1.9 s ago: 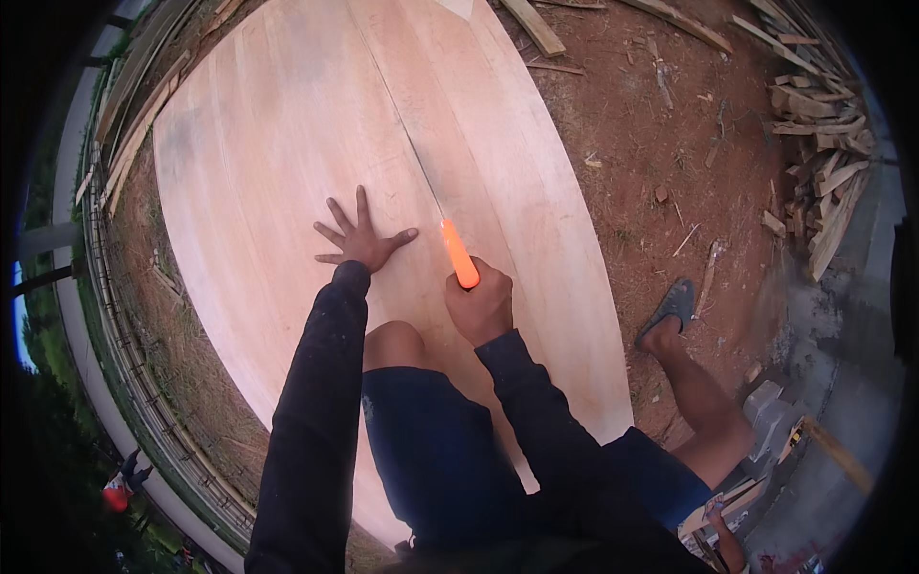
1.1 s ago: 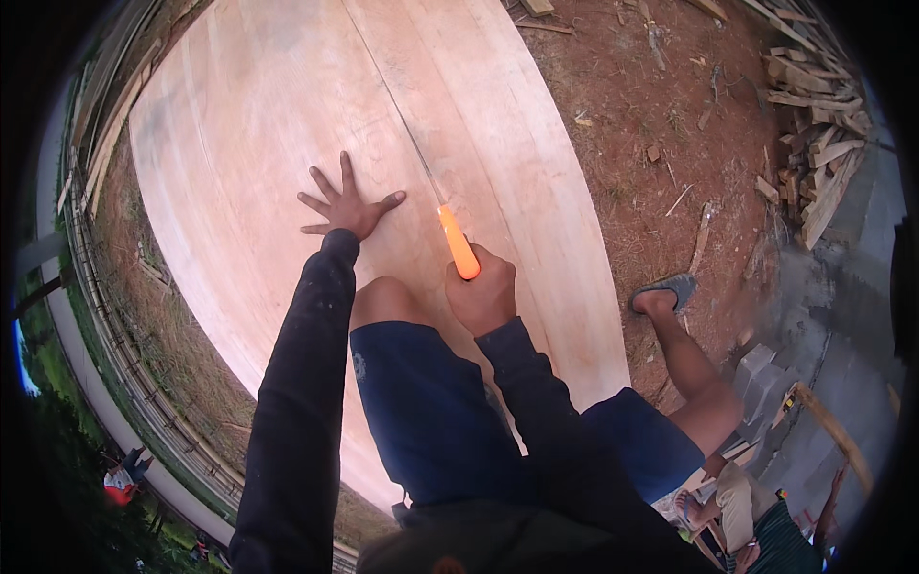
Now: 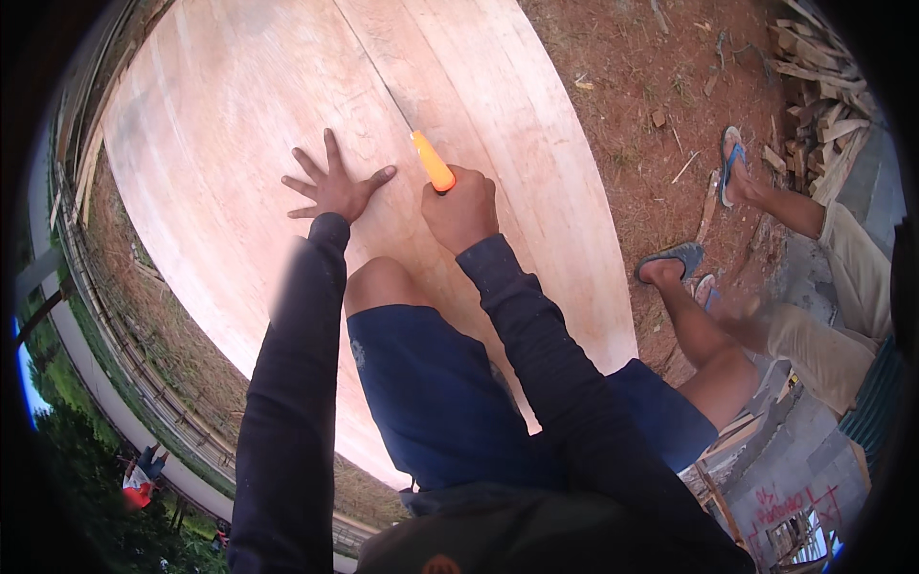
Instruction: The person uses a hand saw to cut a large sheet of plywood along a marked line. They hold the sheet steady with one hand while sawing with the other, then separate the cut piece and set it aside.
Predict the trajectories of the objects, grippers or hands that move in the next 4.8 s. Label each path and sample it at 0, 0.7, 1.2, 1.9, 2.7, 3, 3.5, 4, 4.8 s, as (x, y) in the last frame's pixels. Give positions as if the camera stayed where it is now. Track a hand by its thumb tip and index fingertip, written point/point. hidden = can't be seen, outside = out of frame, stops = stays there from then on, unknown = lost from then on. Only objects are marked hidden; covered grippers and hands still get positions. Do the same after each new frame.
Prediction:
hand saw with orange handle: (418, 138) (420, 122) (474, 244) (440, 170) (429, 156) (532, 364) (488, 265) (433, 152) (512, 318)
right hand: (434, 183)/(443, 190) (437, 174)/(444, 179) (495, 296)/(491, 282) (457, 217)/(461, 222) (432, 206)/(446, 217) (536, 401)/(539, 407) (495, 314)/(504, 322) (438, 201)/(451, 211) (512, 362)/(516, 364)

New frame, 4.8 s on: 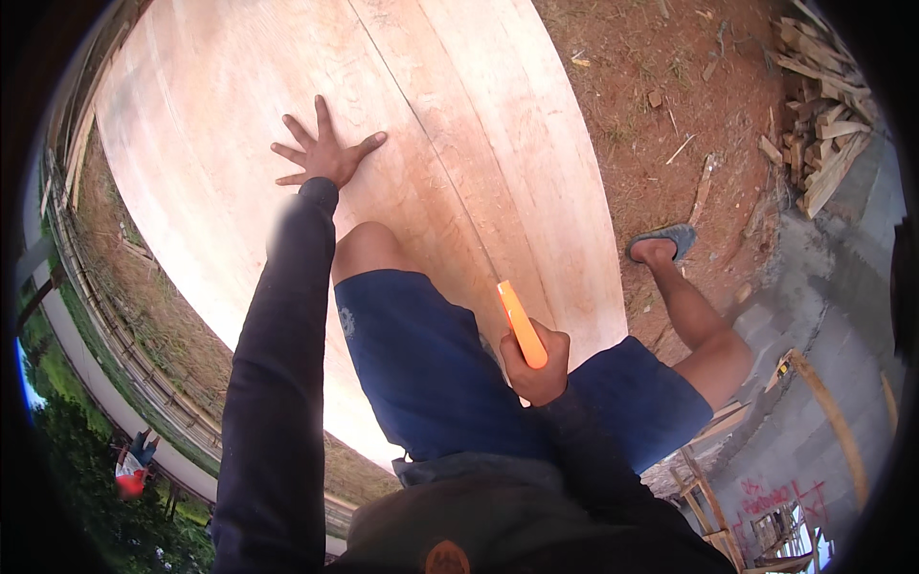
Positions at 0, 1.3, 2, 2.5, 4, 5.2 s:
hand saw with orange handle: (504, 286) (517, 318) (502, 286) (526, 326) (454, 130) (454, 157)
right hand: (503, 332)/(506, 333) (514, 343)/(517, 344) (511, 334)/(512, 335) (528, 356)/(527, 359) (463, 180)/(475, 198) (461, 202)/(474, 214)

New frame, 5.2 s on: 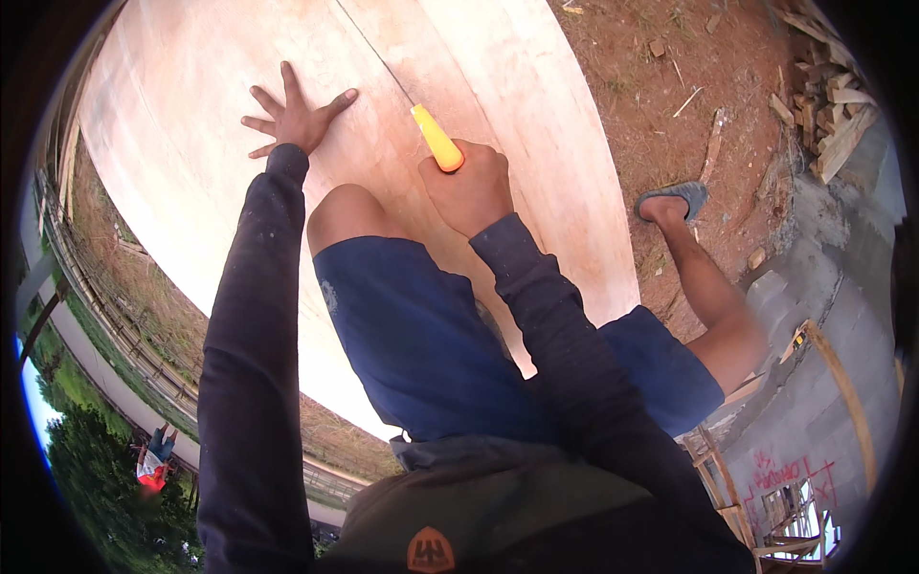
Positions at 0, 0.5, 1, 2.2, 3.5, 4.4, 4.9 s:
hand saw with orange handle: (418, 110) (438, 153) (493, 239) (480, 224) (435, 127) (522, 323) (487, 266)
right hand: (430, 158)/(447, 170) (452, 203)/(465, 213) (498, 291)/(499, 287) (490, 274)/(497, 282) (446, 180)/(460, 192) (525, 370)/(529, 363) (494, 320)/(503, 316)

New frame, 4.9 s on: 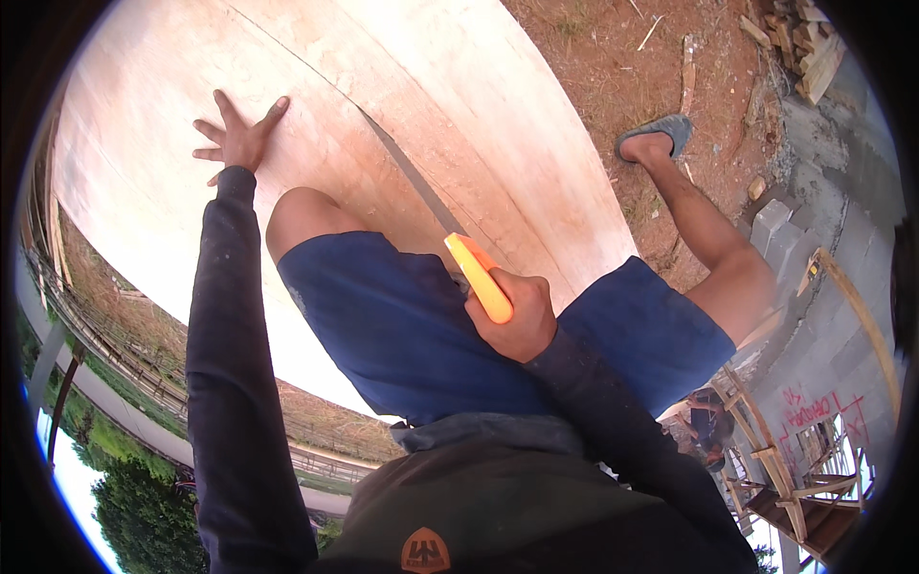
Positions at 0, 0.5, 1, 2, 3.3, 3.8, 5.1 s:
hand saw with orange handle: (452, 240) (374, 143) (378, 146) (360, 137) (450, 228) (393, 144) (487, 247)
right hand: (469, 295)/(479, 290) (395, 189)/(409, 191) (393, 194)/(406, 193) (371, 187)/(380, 185) (469, 280)/(479, 277) (423, 191)/(438, 197) (499, 290)/(505, 291)

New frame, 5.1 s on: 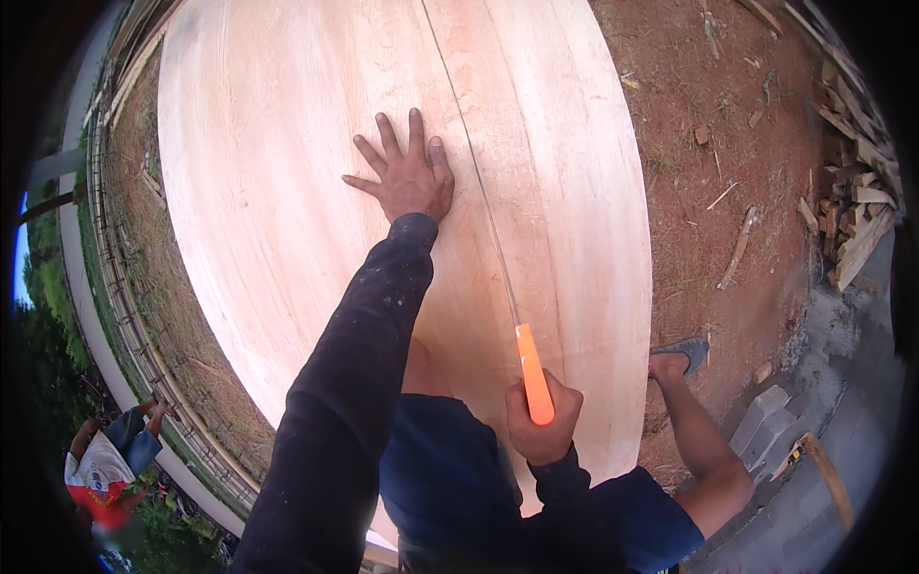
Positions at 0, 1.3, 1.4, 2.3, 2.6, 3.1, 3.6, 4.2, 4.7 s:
hand saw with orange handle: (523, 329) (537, 409) (543, 415) (498, 188) (537, 397) (540, 432) (526, 359) (531, 380) (504, 266)
right hand: (515, 377)/(520, 381) (522, 438)/(526, 438) (528, 442)/(531, 440) (496, 254)/(507, 269) (526, 429)/(530, 433) (529, 463)/(534, 464) (517, 402)/(522, 403) (520, 417)/(526, 420) (504, 326)/(511, 335)

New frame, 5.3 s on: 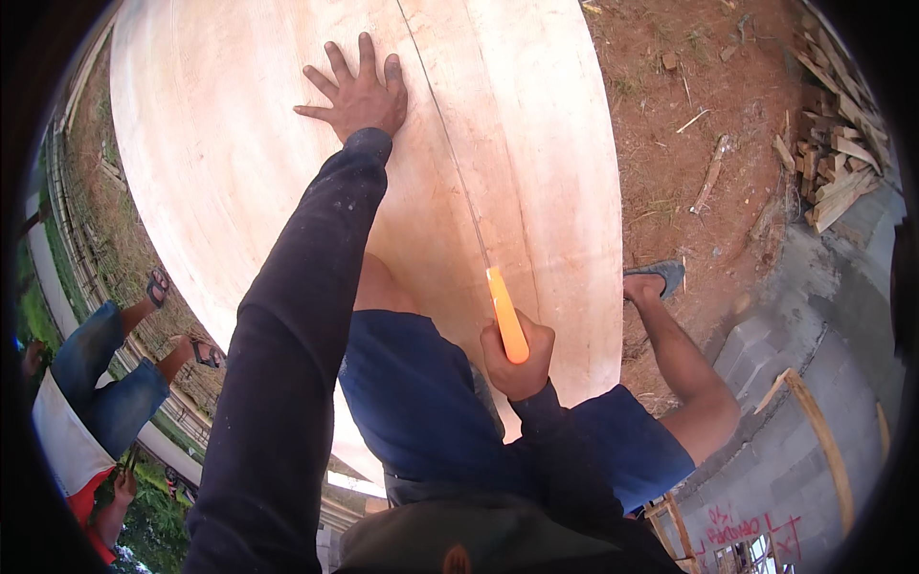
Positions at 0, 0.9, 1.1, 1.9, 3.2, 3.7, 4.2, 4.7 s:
hand saw with orange handle: (492, 270) (471, 136) (488, 236) (509, 298) (473, 146) (477, 128) (480, 156) (497, 233)
right hand: (490, 321)/(495, 323) (479, 209)/(487, 221) (488, 297)/(494, 302) (502, 337)/(503, 337) (479, 223)/(487, 236) (481, 205)/(490, 219) (485, 222)/(492, 236) (505, 287)/(507, 292)

